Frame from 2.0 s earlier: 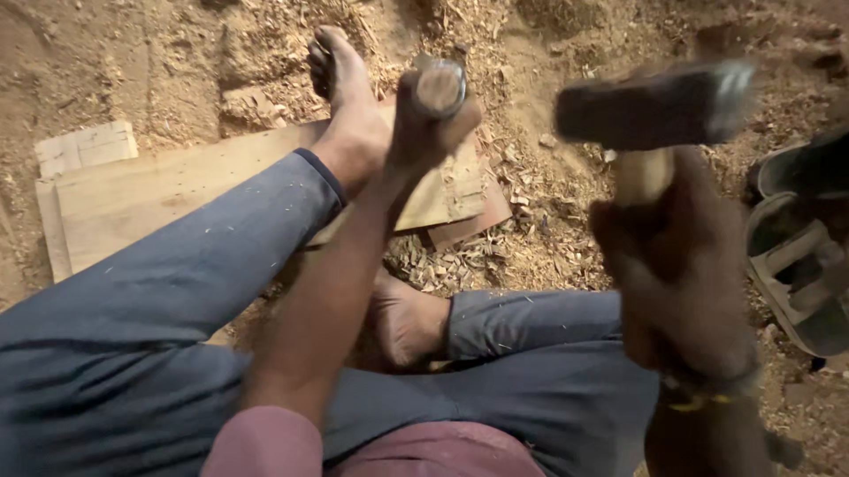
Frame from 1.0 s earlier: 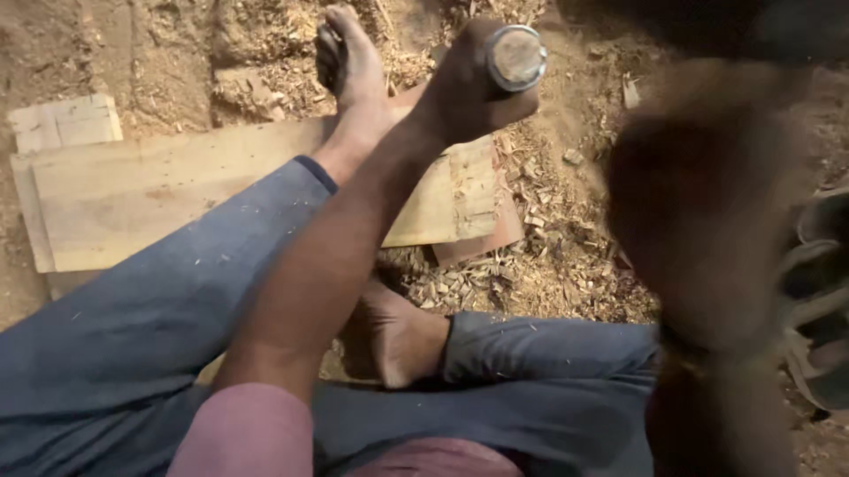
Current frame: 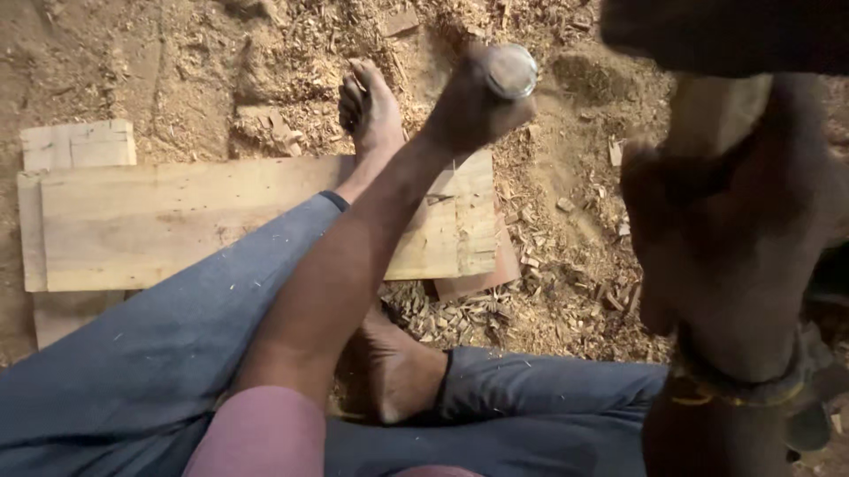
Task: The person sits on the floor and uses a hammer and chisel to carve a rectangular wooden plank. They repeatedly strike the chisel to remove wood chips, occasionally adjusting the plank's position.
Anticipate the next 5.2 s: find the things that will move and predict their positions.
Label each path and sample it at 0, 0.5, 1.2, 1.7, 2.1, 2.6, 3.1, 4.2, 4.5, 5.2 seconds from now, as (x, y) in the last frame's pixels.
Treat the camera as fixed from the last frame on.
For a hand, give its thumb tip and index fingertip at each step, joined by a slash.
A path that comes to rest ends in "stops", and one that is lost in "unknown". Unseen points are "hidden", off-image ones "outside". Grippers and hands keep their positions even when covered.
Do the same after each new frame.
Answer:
wooden-handled hammer: (716, 119) (742, 221) (761, 209) (698, 216) (731, 291) (691, 295) (670, 218) (680, 228) (715, 229) (740, 414)
metal-ringed chisel: (494, 95) (534, 106) (564, 151) (553, 141) (557, 168) (555, 163) (546, 155) (557, 179) (561, 175) (494, 141)
left hand: (528, 97)/(522, 90) (563, 118)/(557, 114) (592, 159)/(593, 156) (590, 155)/(607, 130) (590, 178)/(600, 165) (581, 172)/(596, 154) (566, 170)/(578, 158) (567, 201)/(578, 183) (570, 196)/(584, 176) (526, 160)/(513, 106)
right hand: (645, 157)/(709, 83) (680, 263)/(715, 223) (711, 215)/(726, 214) (658, 220)/(673, 216) (709, 251)/(731, 238) (676, 261)/(710, 241) (643, 224)/(666, 208) (647, 238)/(671, 218) (670, 233)/(690, 221) (740, 343)/(803, 296)

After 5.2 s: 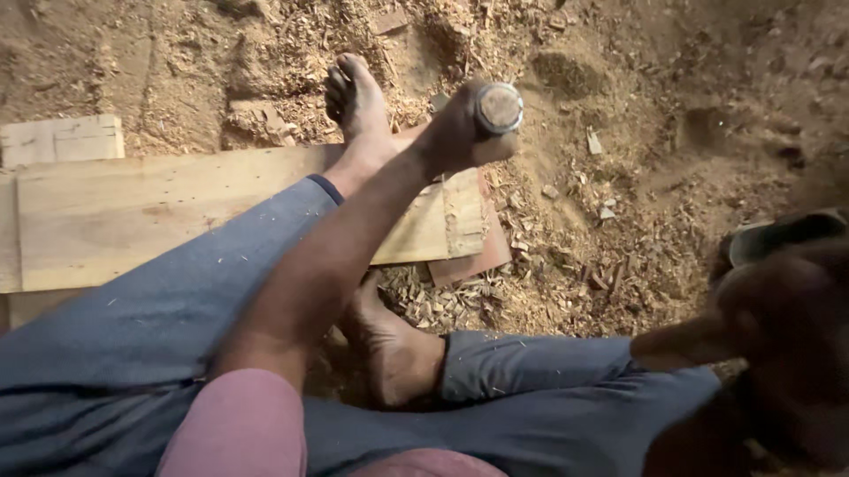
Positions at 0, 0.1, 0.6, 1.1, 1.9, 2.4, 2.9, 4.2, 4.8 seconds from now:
wooden-handled hammer: (723, 338) (729, 339) (654, 179) (599, 183) (571, 199) (563, 375) (517, 329) stops
metal-ringed chisel: (483, 130) (479, 129) (478, 104) (487, 127) (489, 145) (480, 166) (632, 303) (585, 281) (648, 299)
rectangular wooden plank: (239, 212) (239, 212) (239, 212) (239, 212) (239, 212) (239, 212) (239, 212) (185, 285) (156, 309)
left hand: (512, 147)/(500, 96) (509, 151)/(497, 103) (513, 103)/(514, 104) (527, 129)/(526, 124) (515, 132)/(509, 129) (541, 135)/(526, 122) unknown
right hand: (717, 282)/(767, 236) (702, 280)/(763, 234) (602, 253)/(635, 179) (579, 224)/(602, 182) (559, 246)/(576, 215) (536, 282)/(574, 238) (617, 308)/(613, 310) (564, 304)/(564, 280) (633, 316)/(614, 304)

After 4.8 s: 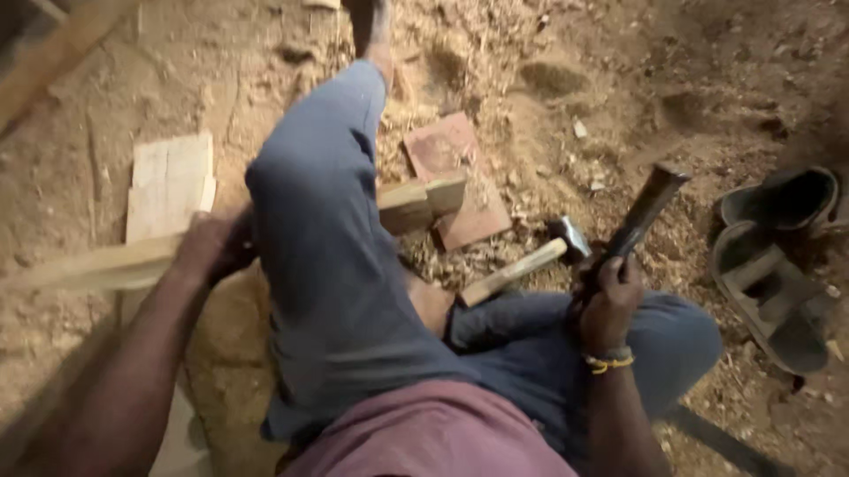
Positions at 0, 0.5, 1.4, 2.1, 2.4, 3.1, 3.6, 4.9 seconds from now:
metal-ringed chisel: (626, 238) (604, 212) (438, 133) (442, 145) (447, 138) (459, 123) (461, 138) (458, 128)
rectangular wooden plank: (232, 241) (196, 225) stops
left hand: (258, 238)/(257, 211) (235, 214)/(215, 173) (479, 153)/(469, 151) (504, 200)/(510, 150) (495, 194)/(502, 144) (470, 182)/(499, 153) (473, 183)/(487, 151) (502, 137)/(475, 137)
right hand: (613, 253)/(599, 249) (586, 234)/(573, 239) (607, 131)/(604, 132) (363, 72)/(390, 93) (340, 99)/(386, 122) (361, 101)/(416, 140) (361, 118)/(417, 129) (508, 86)/(517, 88)

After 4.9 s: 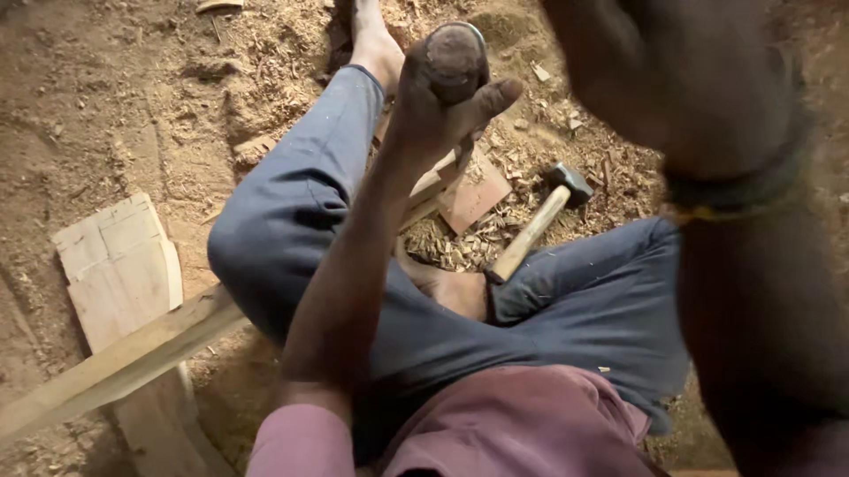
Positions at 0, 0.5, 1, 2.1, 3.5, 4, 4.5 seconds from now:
metal-ringed chisel: (456, 99) (455, 122) (468, 128) (494, 137) (487, 147) (478, 134) (468, 149)
left hand: (509, 96)/(476, 104) (502, 142)/(501, 124) (505, 151)/(501, 141) (524, 156)/(518, 106) (503, 171)/(516, 137) (513, 148)/(503, 103) (507, 164)/(500, 124)

